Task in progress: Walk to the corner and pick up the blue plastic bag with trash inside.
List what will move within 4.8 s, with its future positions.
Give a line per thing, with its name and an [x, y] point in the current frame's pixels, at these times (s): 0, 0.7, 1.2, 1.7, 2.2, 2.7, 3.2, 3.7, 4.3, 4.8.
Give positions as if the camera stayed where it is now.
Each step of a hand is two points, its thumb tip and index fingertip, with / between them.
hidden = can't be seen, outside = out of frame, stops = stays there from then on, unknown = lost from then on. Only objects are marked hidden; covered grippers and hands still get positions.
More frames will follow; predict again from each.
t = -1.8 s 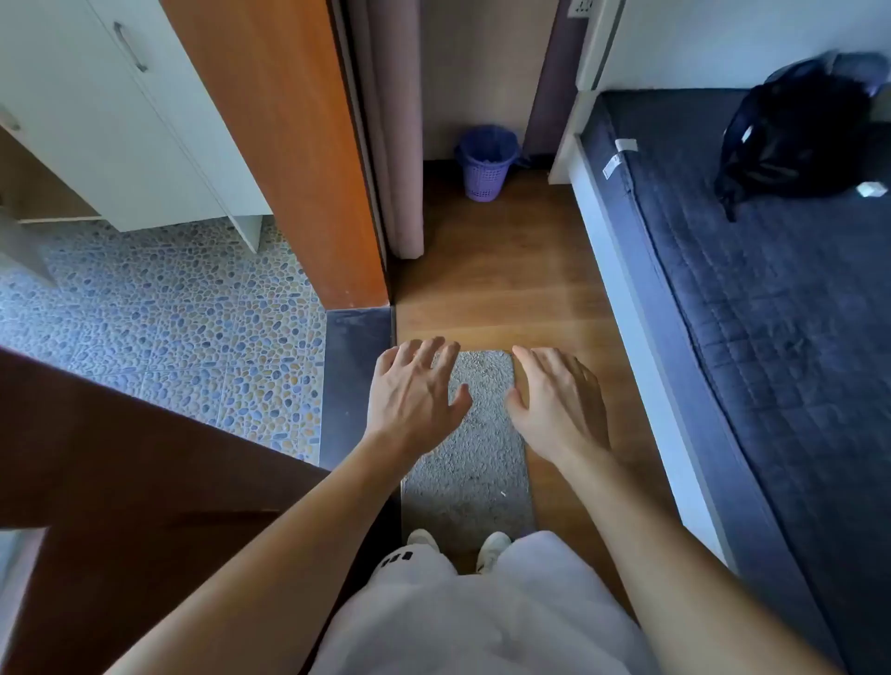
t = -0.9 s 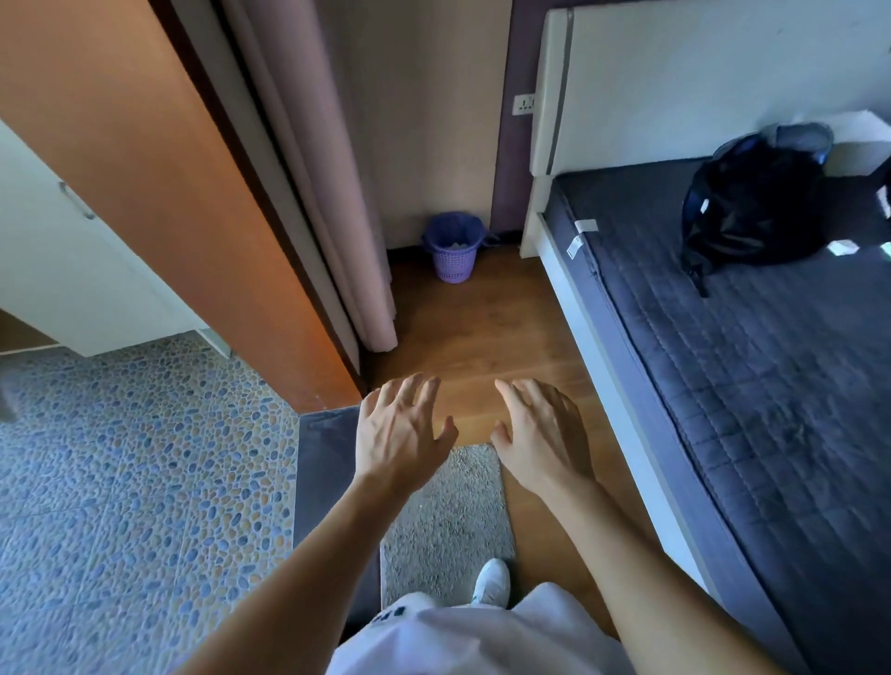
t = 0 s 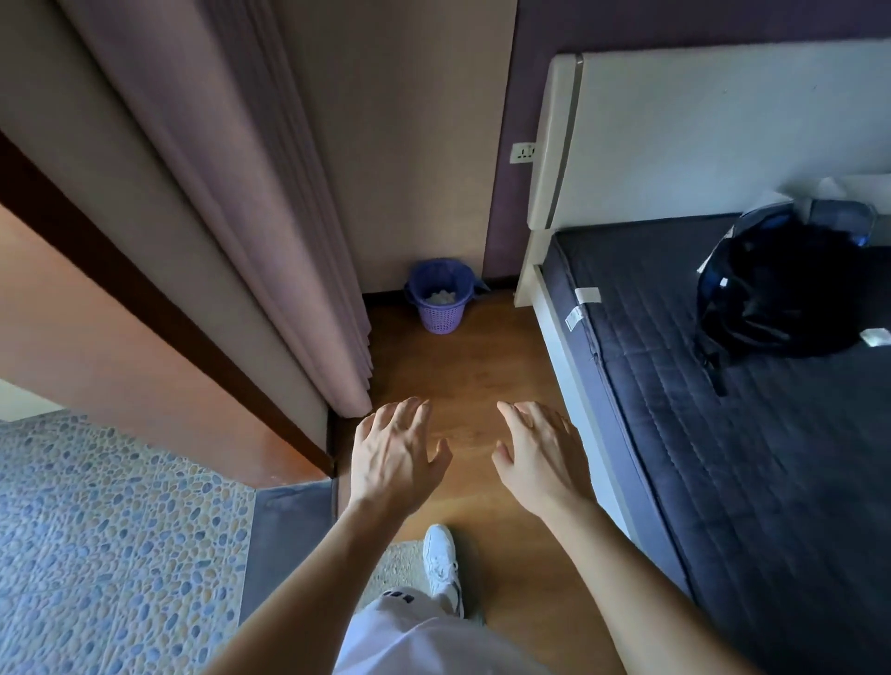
left hand: [444, 445]/[427, 411] [461, 296]/[450, 279] [495, 204]/[483, 194] [469, 199]/[456, 184] [441, 185]/[429, 174] [442, 195]/[431, 189] [456, 235]/[442, 236] [447, 278]/[437, 274] [455, 301]/[447, 290] [455, 304]/[445, 304]
right hand: [502, 448]/[503, 411] [512, 300]/[515, 277] [545, 207]/[543, 190] [514, 184]/[510, 170] [483, 178]/[481, 163] [481, 195]/[476, 180] [486, 239]/[482, 227] [467, 271]/[463, 263] [472, 270]/[470, 258] [479, 289]/[481, 281]

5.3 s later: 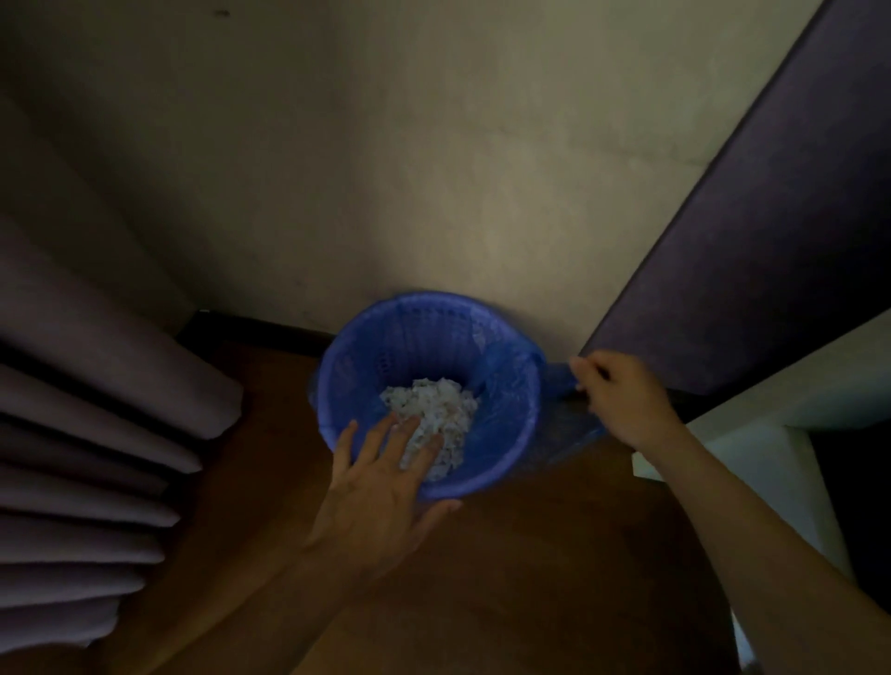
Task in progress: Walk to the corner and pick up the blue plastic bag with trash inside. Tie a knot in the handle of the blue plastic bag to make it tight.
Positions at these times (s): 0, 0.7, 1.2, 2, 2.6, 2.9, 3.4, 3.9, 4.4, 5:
blue plastic trash bag: [439, 392] [428, 393] [416, 395] [428, 396] [444, 402] [438, 401] [410, 403] [408, 392] [390, 402] [443, 392]
left hand: [455, 498]/[433, 453] [470, 497]/[444, 446] [363, 386]/[359, 361] [302, 350]/[319, 370] [339, 327]/[356, 343] [337, 318]/[339, 340] [334, 341]/[349, 347] [334, 284]/[330, 317] [383, 297]/[409, 281] [435, 345]/[451, 351]
right hand: [574, 361]/[582, 396] [515, 312]/[491, 285] [488, 341]/[463, 315] [480, 318]/[483, 380] [547, 293]/[516, 304] [530, 284]/[499, 290] [473, 324]/[445, 305] [545, 243]/[512, 291] [362, 386]/[373, 300] [456, 300]/[452, 298]

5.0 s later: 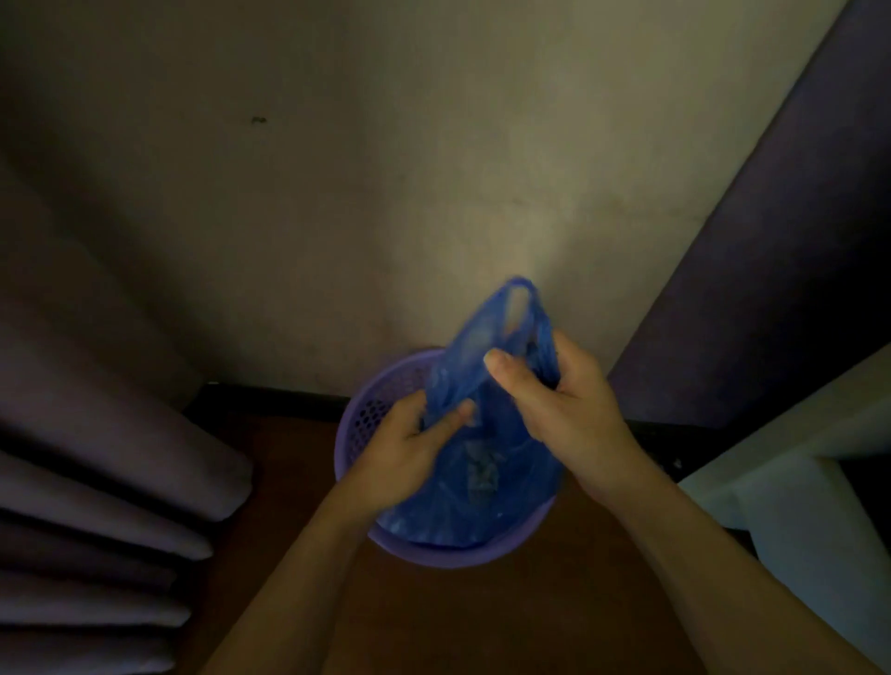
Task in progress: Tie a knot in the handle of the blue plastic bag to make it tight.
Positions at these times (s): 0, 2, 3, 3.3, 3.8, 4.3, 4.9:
blue plastic trash bag: [476, 452] [484, 474] [462, 508] [470, 496] [485, 475] [475, 487] [469, 488]
left hand: [466, 406]/[481, 410] [450, 464]/[475, 415] [459, 463]/[476, 429] [465, 455]/[472, 444] [495, 438]/[485, 392] [468, 428]/[474, 425] [484, 425]/[493, 438]
right hand: [490, 362]/[485, 360] [463, 433]/[455, 442] [466, 426]/[467, 429] [469, 441]/[487, 446] [505, 384]/[507, 398] [479, 436]/[484, 438] [505, 419]/[501, 406]

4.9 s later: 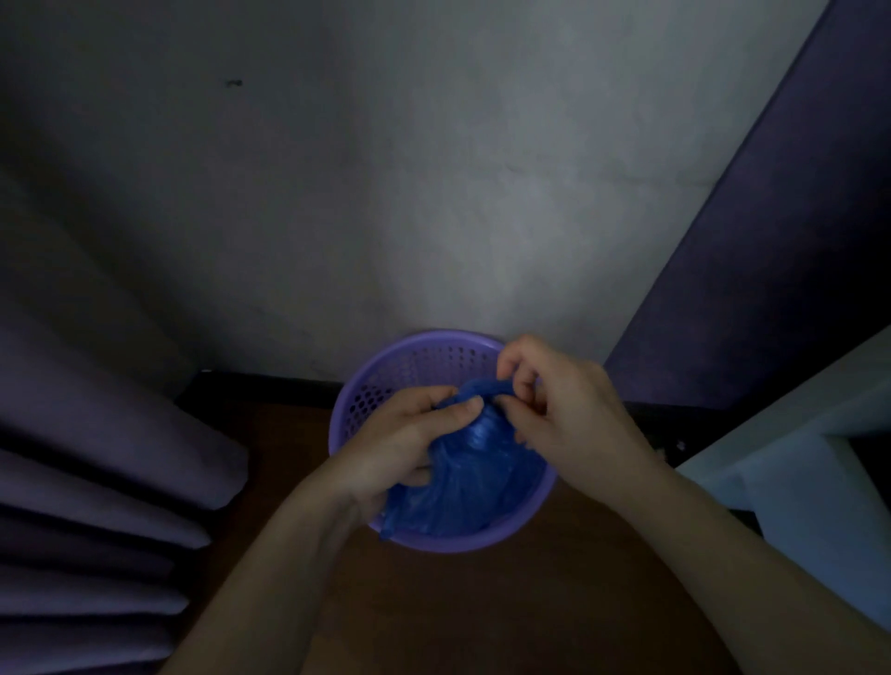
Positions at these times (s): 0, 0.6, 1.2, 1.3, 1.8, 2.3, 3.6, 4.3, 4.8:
blue plastic trash bag: [466, 470] [464, 475] [463, 472] [457, 470] [452, 457] [451, 450] [440, 441] [453, 447] hidden
left hand: [481, 405]/[491, 419] [479, 379]/[457, 421] [448, 419]/[431, 444] [443, 422]/[413, 444] [394, 388]/[384, 410] [368, 339]/[364, 369] [274, 376]/[268, 386] [404, 343]/[417, 373] unknown
right hand: [504, 400]/[499, 386] [470, 414]/[501, 434] [540, 374]/[540, 408] [551, 370]/[540, 393] [577, 335]/[573, 343] [586, 327]/[573, 313] [650, 363]/[654, 378] [502, 319]/[490, 355] unknown

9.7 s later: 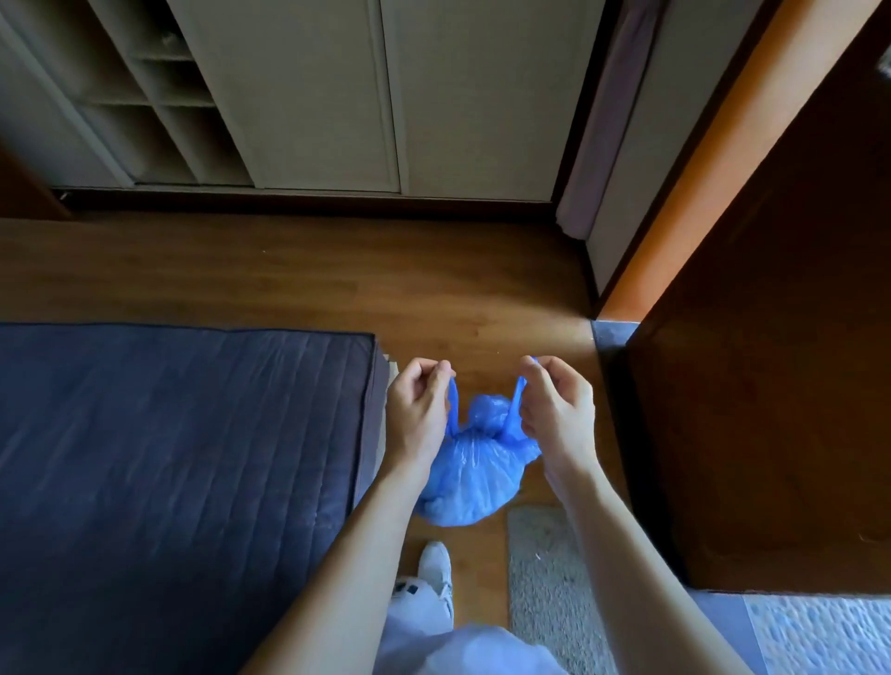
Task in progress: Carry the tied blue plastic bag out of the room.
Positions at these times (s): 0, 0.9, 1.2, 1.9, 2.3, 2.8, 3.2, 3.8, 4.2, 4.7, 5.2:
blue plastic trash bag: [473, 463] [486, 240] [506, 155] [448, 124] [393, 67] [350, 71] [296, 44] [248, 77] [139, 71] [103, 88] outside
left hand: [445, 367]/[451, 384] [460, 178]/[468, 184] [479, 135]/[487, 135] [419, 87]/[424, 94] [373, 59]/[380, 67] [314, 48]/[321, 58] [274, 46]/[284, 49] [196, 69]/[205, 75] [110, 70]/[122, 74] [43, 81]/[57, 83] outside
right hand: [525, 362]/[526, 393] [514, 167]/[511, 180] [525, 115]/[525, 123] [456, 73]/[452, 82] [406, 44]/[407, 52] [334, 33]/[333, 34] [285, 31]/[293, 27] [206, 47]/[213, 50] [128, 54]/[133, 54] [60, 61]/[71, 69] outside

